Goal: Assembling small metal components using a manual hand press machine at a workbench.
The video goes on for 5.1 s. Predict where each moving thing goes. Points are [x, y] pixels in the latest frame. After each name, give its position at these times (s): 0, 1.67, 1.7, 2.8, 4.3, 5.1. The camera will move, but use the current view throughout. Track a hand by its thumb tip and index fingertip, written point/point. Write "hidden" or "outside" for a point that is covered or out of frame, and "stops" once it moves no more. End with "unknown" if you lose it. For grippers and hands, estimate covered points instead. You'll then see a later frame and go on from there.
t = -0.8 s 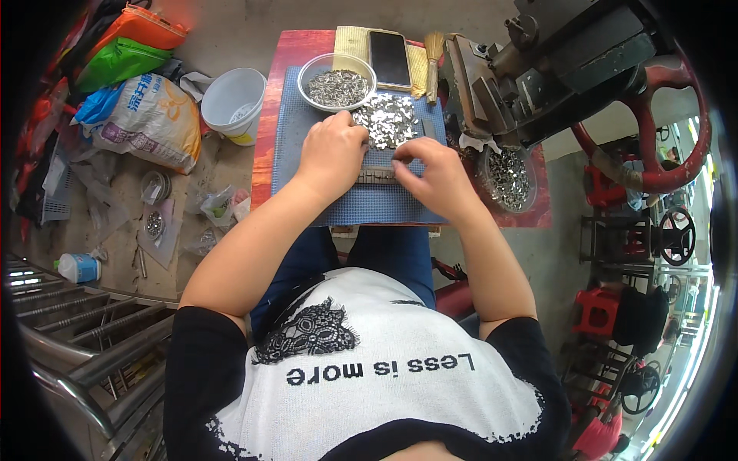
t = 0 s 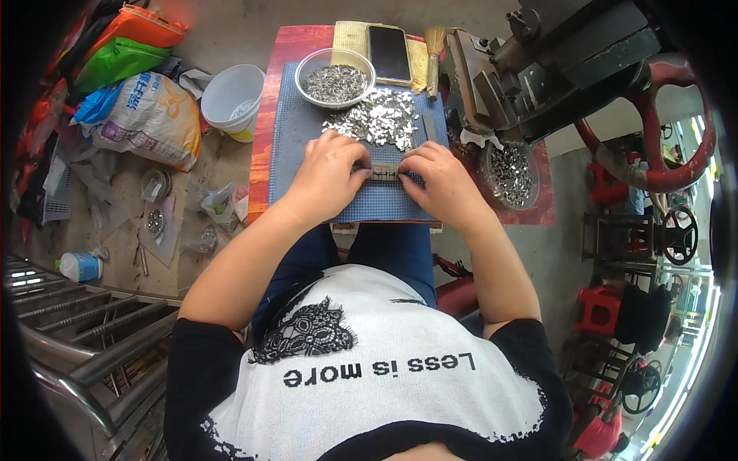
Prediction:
slotted metal jig bar: [384, 172] [367, 172] stops
small metal pins: hidden hidden hidden hidden [343, 68] [345, 108]
left hand: [366, 171]/[366, 165] [345, 98]/[344, 82] [349, 97]/[349, 83] [335, 88]/[340, 79] [348, 76]/[335, 67] [334, 123]/[328, 114]
right hand: [405, 181]/[405, 171] [397, 161]/[403, 162] [397, 161]/[404, 162] [335, 78]/[340, 81] [344, 67]/[348, 71] [349, 111]/[359, 115]

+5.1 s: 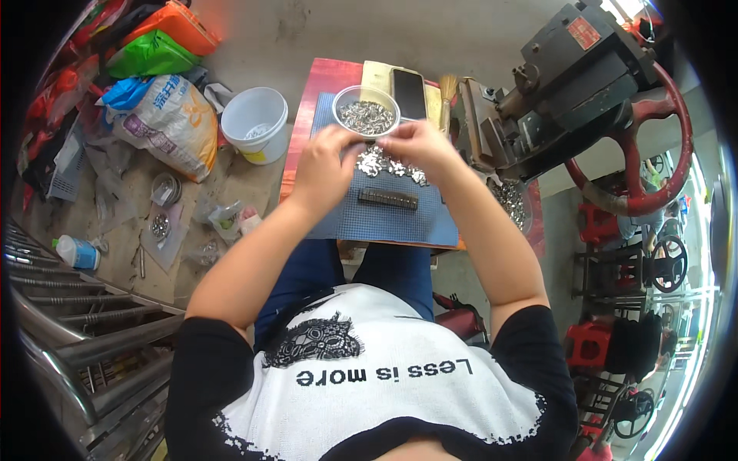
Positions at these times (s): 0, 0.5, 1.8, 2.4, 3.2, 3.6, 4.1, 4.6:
small metal pins: [372, 141] [362, 191] hidden hidden hidden hidden hidden hidden
left hand: [363, 152]/[358, 143] [367, 205]/[357, 192] [365, 203]/[356, 193] [364, 203]/[355, 191] stops
right hand: [375, 143]/[382, 148] [366, 190]/[373, 187] [385, 195]/[389, 190] [398, 196]/[401, 191] [401, 195]/[403, 190] [405, 200]/[406, 195] [390, 185]/[393, 181] [367, 183]/[367, 178]

